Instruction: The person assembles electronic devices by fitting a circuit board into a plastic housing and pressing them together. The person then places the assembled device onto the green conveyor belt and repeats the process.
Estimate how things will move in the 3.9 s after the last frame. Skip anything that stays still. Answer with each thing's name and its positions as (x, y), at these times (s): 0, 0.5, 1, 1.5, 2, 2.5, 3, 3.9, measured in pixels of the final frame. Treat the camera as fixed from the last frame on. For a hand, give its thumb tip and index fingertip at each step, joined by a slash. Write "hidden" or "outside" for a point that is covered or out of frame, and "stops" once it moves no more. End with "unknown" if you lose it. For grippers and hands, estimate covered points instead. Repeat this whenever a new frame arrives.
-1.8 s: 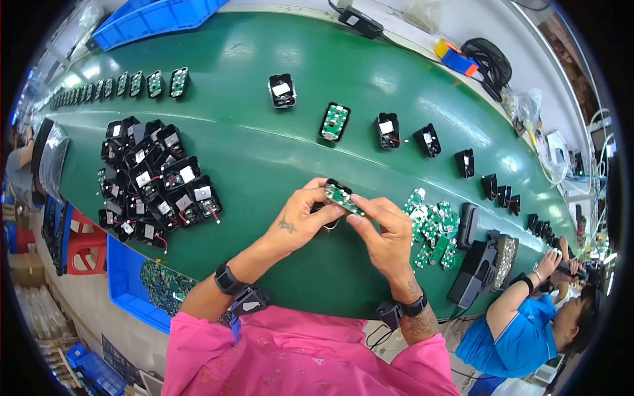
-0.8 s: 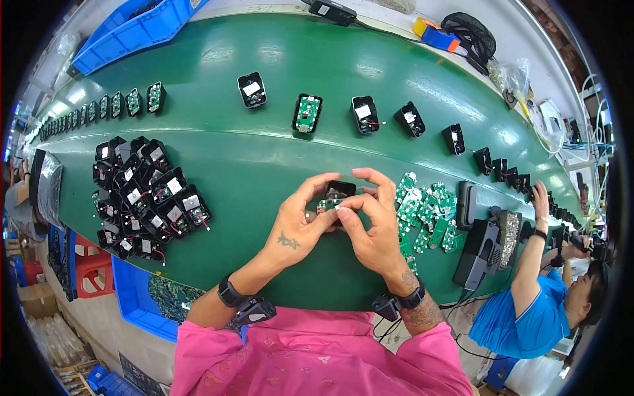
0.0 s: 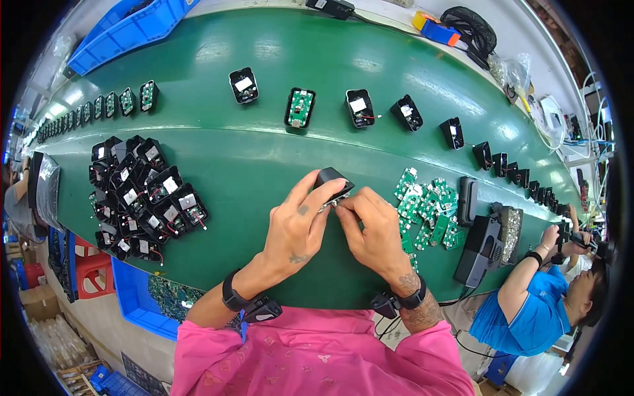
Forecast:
black plastic housing: (333, 185) (332, 183) (332, 190) (339, 200) (343, 204) (327, 207) (291, 212) (238, 109)
green circuit board: (335, 200) (336, 193) (340, 204) (338, 218) (344, 206) (327, 208) (290, 214) (239, 107)
black plastic housing: (243, 86) (243, 86) (243, 86) (243, 86) (243, 86) (243, 86) (243, 86) (312, 216)
left hand: (322, 205)/(334, 177) (329, 203)/(321, 163) (338, 214)/(343, 172) (321, 204)/(337, 175) (330, 197)/(329, 177) (319, 187)/(319, 173) (231, 109)/(225, 57) (291, 214)/(312, 213)
right hand: (341, 209)/(345, 207) (350, 193)/(352, 197) (357, 204)/(357, 217) (343, 211)/(349, 221) (343, 200)/(347, 188) (330, 192)/(327, 168) (296, 187)/(295, 163) (393, 228)/(399, 207)

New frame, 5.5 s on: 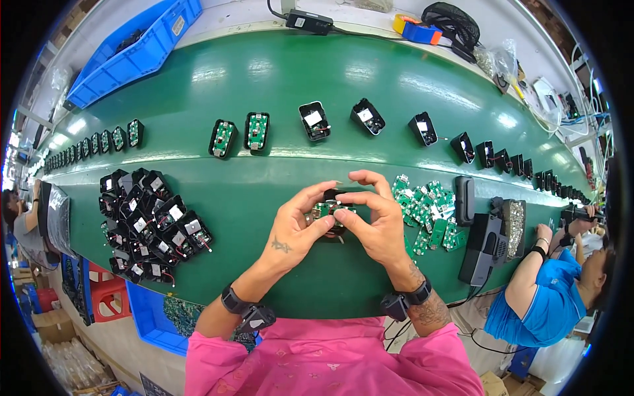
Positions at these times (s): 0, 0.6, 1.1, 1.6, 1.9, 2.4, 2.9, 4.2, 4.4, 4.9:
black plastic housing: (335, 210) (339, 211) (333, 196) (332, 195) (330, 196) (337, 200) (332, 201) stops
left hand: (333, 218)/(333, 181) (338, 216)/(336, 187) (329, 215)/(326, 184) (329, 216)/(326, 186) (324, 217)/(330, 189) (327, 222)/(338, 194) (327, 221)/(338, 196) (326, 221)/(338, 195) (326, 218)/(334, 192) (325, 219)/(327, 188)
right hand: (340, 216)/(339, 200) (336, 216)/(333, 209) (341, 214)/(337, 208) (346, 211)/(344, 207) (338, 222)/(343, 220) (343, 226)/(347, 224) (341, 223)/(346, 226) (339, 221)/(342, 221) stops

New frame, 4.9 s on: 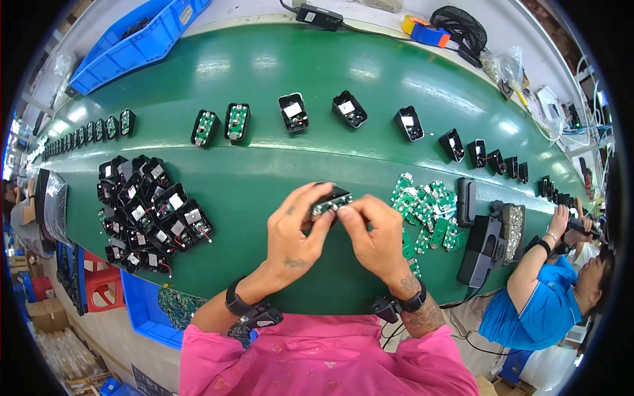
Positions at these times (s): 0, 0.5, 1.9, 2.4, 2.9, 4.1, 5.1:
black plastic housing: (331, 197) (337, 199) (337, 210) (330, 199) (324, 191) (310, 137) (275, 114)
green circuit board: (332, 205) (331, 212) (337, 211) (330, 200) (324, 191) (310, 135) (275, 113)
black plastic housing: (293, 113) (293, 113) (293, 113) (293, 113) (293, 113) (262, 108) (324, 167)
left hand: (327, 214)/(331, 182) (332, 217)/(331, 180) (329, 204)/(328, 188) (321, 191)/(320, 177) (319, 181)/(318, 165) (286, 121)/(258, 92) (337, 177)/(344, 176)
right hand: (342, 213)/(345, 212) (333, 219)/(341, 211) (340, 204)/(340, 184) (335, 190)/(332, 173) (327, 206)/(327, 161) (313, 146)/(318, 130) (373, 212)/(389, 159)

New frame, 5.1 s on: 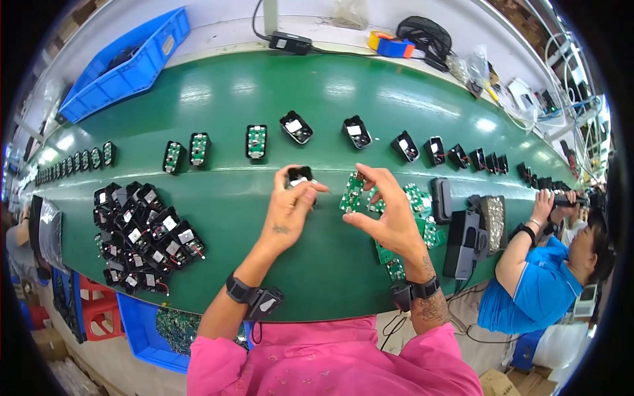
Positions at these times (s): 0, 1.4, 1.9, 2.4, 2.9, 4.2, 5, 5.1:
black plastic housing: (300, 182) (319, 204) (321, 196) (336, 205) (326, 187) (323, 187) (332, 198) (332, 198)
green circuit board: (353, 192) (332, 196) (322, 201) (330, 206) (328, 201) (329, 195) (333, 212) (332, 212)
left hand: (315, 191)/(321, 189) (326, 205)/(329, 203) (324, 205)/(318, 171) (335, 213)/(333, 178) (322, 206)/(322, 173) (327, 208)/(319, 173) (322, 210)/(334, 179) (321, 208)/(332, 177)
right hand: (350, 220)/(360, 169) (341, 207)/(340, 193) (341, 215)/(326, 204) (336, 213)/(333, 205) (336, 211)/(338, 210) (347, 199)/(350, 200) (336, 212)/(346, 228) (336, 212)/(345, 227)

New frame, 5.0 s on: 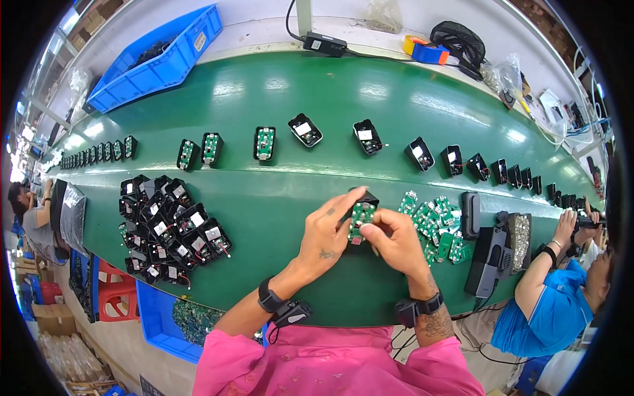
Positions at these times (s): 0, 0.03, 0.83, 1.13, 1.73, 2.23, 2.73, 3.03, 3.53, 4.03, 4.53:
black plastic housing: (362, 208) (362, 207) (365, 216) (361, 219) (371, 217) (365, 231) (367, 227) (357, 206) (328, 154) (317, 144) (317, 144)
green circuit board: (362, 222) (361, 221) (365, 218) (361, 219) hidden hidden hidden (357, 206) (327, 153) (317, 144) (317, 144)
black plastic housing: (305, 131) (305, 131) (305, 131) (305, 131) (305, 131) (305, 131) (305, 131) (305, 131) (289, 117) (377, 216) (349, 211)
left hand: (351, 218)/(364, 188) (349, 217)/(363, 187) (356, 210)/(359, 194) (350, 207)/(351, 196) (358, 220)/(353, 202) (362, 242)/(364, 191) (360, 244)/(368, 212) (351, 208)/(333, 159) (302, 129)/(269, 99) (360, 229)/(367, 193) (353, 217)/(354, 212)
right hand: (365, 222)/(373, 238) (364, 222)/(372, 237) (366, 213)/(369, 190) (362, 215)/(361, 193) (358, 232)/(365, 193) (370, 237)/(361, 213) (368, 238)/(361, 216) (350, 225)/(361, 184) (319, 161)/(327, 140) (359, 220)/(362, 209) (398, 222)/(413, 198)

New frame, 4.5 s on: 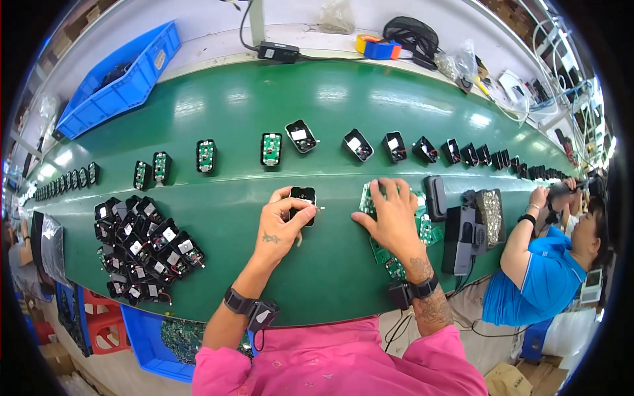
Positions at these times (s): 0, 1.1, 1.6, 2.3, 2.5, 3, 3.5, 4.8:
black plastic housing: (302, 205) (291, 201) (305, 198) (315, 197) (305, 187) (312, 191) (315, 193) (318, 204)
green circuit board: (368, 199) (304, 201) (312, 208) (318, 209) (315, 206) (319, 211) (321, 212) (331, 226)
left hand: (314, 213)/(315, 209) (302, 207)/(303, 206) (308, 210)/(302, 181) (319, 217)/(311, 190) (308, 213)/(300, 186) (311, 218)/(310, 190) (312, 218)/(315, 191) (324, 230)/(319, 193)
right hand: (362, 214)/(373, 188) (320, 216)/(316, 196) (330, 221)/(320, 203) (331, 212)/(331, 208) (326, 215)/(330, 215) (327, 220)/(330, 221) (326, 222)/(329, 221) (340, 204)/(339, 217)

